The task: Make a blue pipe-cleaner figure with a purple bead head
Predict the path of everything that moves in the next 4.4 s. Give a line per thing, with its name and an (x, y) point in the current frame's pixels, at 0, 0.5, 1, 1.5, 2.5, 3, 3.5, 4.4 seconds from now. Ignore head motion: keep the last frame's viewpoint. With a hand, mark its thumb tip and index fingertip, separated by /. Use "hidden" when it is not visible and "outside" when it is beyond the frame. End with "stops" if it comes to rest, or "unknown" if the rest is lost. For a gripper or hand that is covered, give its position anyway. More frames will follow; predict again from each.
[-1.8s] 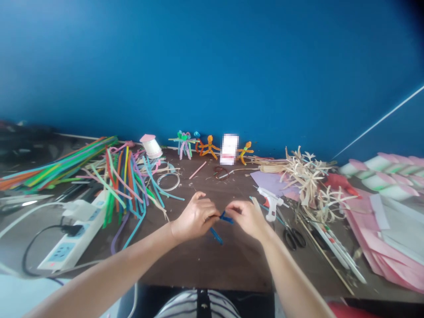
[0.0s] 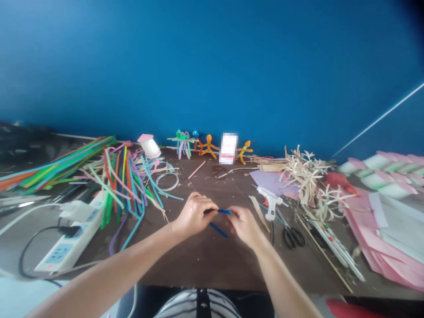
left hand: (217, 211)/(218, 213) (216, 209)/(217, 212) (219, 210)/(223, 210) (223, 210)/(227, 212) (218, 213)/(218, 215) (220, 214)/(222, 216) (218, 209)/(220, 211) (216, 205)/(218, 208)
right hand: (228, 212)/(226, 222) (222, 215)/(221, 227) (225, 214)/(220, 221) (226, 215)/(221, 220) (230, 218)/(226, 218) (228, 210)/(227, 216) (225, 220)/(222, 226) (229, 222)/(223, 220)

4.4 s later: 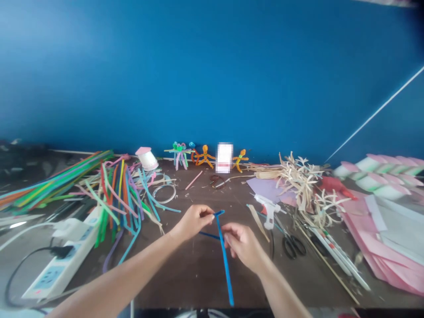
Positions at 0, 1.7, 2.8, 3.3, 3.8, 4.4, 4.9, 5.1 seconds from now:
blue pipe-cleaner figure with purple bead: (217, 227) (213, 238) (212, 238) (212, 238) (209, 229) (215, 231) stops
left hand: (213, 216)/(215, 219) (210, 225)/(214, 228) (210, 226)/(212, 229) (210, 226)/(212, 229) (206, 219)/(209, 220) (214, 220)/(216, 222) (215, 225)/(219, 227) (214, 225)/(217, 228)

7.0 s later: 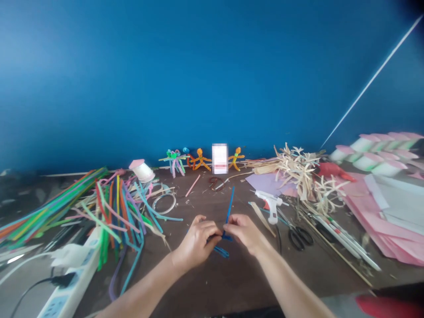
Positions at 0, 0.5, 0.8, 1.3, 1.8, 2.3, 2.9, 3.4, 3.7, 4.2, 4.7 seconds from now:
blue pipe-cleaner figure with purple bead: (222, 238) (216, 232) (217, 230) (223, 236) (225, 239) (224, 238) (219, 231) (225, 236) (226, 240) (216, 233) (225, 226)
left hand: (219, 236)/(220, 240) (218, 223)/(218, 230) (216, 223)/(218, 228) (220, 236)/(223, 241) (226, 235)/(227, 239) (228, 236)/(226, 238) (220, 224)/(220, 228) (223, 236)/(226, 240) (227, 237)/(228, 240) (221, 221)/(223, 222) (212, 213)/(219, 211)
right hand: (224, 226)/(229, 231) (226, 225)/(229, 228) (223, 231)/(223, 233) (225, 229)/(229, 234) (228, 223)/(230, 222) (227, 224)/(230, 226) (228, 231)/(222, 230) (230, 227)/(229, 229) (227, 225)/(231, 230) (232, 217)/(228, 212) (235, 214)/(232, 212)

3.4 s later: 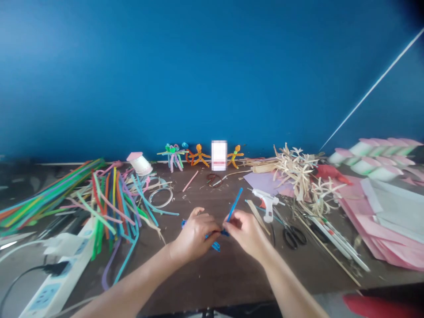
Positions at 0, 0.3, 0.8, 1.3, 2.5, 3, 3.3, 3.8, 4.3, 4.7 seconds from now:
blue pipe-cleaner figure with purple bead: (221, 232) (221, 236) (211, 229) (221, 223) (219, 231) (219, 226) (220, 231) (219, 230) (219, 229) (220, 234)
left hand: (218, 232)/(221, 236) (222, 233)/(223, 236) (217, 218)/(219, 218) (209, 209)/(216, 207) (225, 221)/(226, 225) (218, 219)/(220, 225) (221, 228)/(224, 231) (218, 222)/(221, 225) (217, 223)/(216, 230) (220, 228)/(223, 232)
right hand: (226, 223)/(225, 225) (223, 221)/(227, 227) (228, 214)/(225, 208) (231, 210)/(229, 209) (232, 222)/(224, 223) (232, 236)/(227, 239) (234, 222)/(230, 223) (228, 227)/(224, 230) (232, 232)/(229, 235) (231, 222)/(232, 230)

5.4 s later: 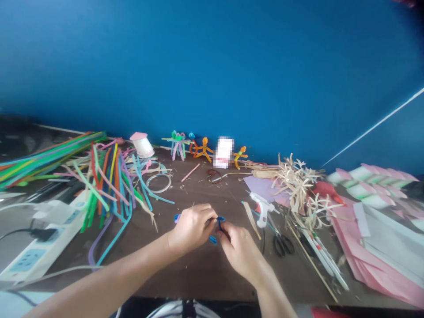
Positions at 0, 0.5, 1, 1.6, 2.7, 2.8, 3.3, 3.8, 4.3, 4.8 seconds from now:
blue pipe-cleaner figure with purple bead: (216, 225) (217, 231) (216, 228) (215, 234) (217, 233) (216, 230) (215, 224) (213, 232) (216, 231) (218, 234)
left hand: (214, 218)/(216, 223) (217, 228)/(219, 233) (217, 223)/(222, 225) (225, 222)/(222, 226) (220, 226)/(223, 230) (220, 222)/(223, 226) (214, 219)/(217, 222) (216, 224)/(222, 226) (215, 223)/(217, 229) (217, 230)/(221, 235)
right hand: (223, 231)/(217, 236) (229, 223)/(229, 227) (232, 221)/(224, 219) (231, 226)/(222, 218) (230, 220)/(229, 229) (229, 221)/(228, 233) (227, 231)/(226, 240) (232, 222)/(231, 228) (224, 235)/(223, 239) (226, 218)/(226, 223)

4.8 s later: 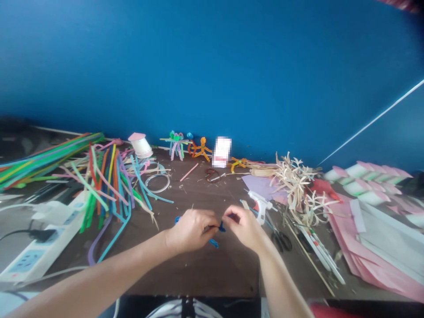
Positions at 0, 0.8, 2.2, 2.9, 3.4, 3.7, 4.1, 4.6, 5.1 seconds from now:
blue pipe-cleaner figure with purple bead: (217, 231) (214, 220) (210, 230) (216, 226) (214, 220) (215, 223) (213, 227) stops
left hand: (215, 228)/(219, 232) (215, 213)/(218, 218) (222, 219)/(218, 226) (223, 218)/(221, 223) (216, 213)/(218, 217) (215, 217)/(215, 223) (213, 223)/(216, 227) (213, 221)/(216, 223) (212, 221)/(210, 226)
right hand: (224, 216)/(224, 220) (223, 227)/(216, 227) (232, 217)/(227, 201) (228, 219)/(223, 220) (223, 230)/(224, 204) (221, 229)/(218, 210) (220, 229)/(217, 223) (219, 222)/(220, 223) (219, 217)/(223, 226)

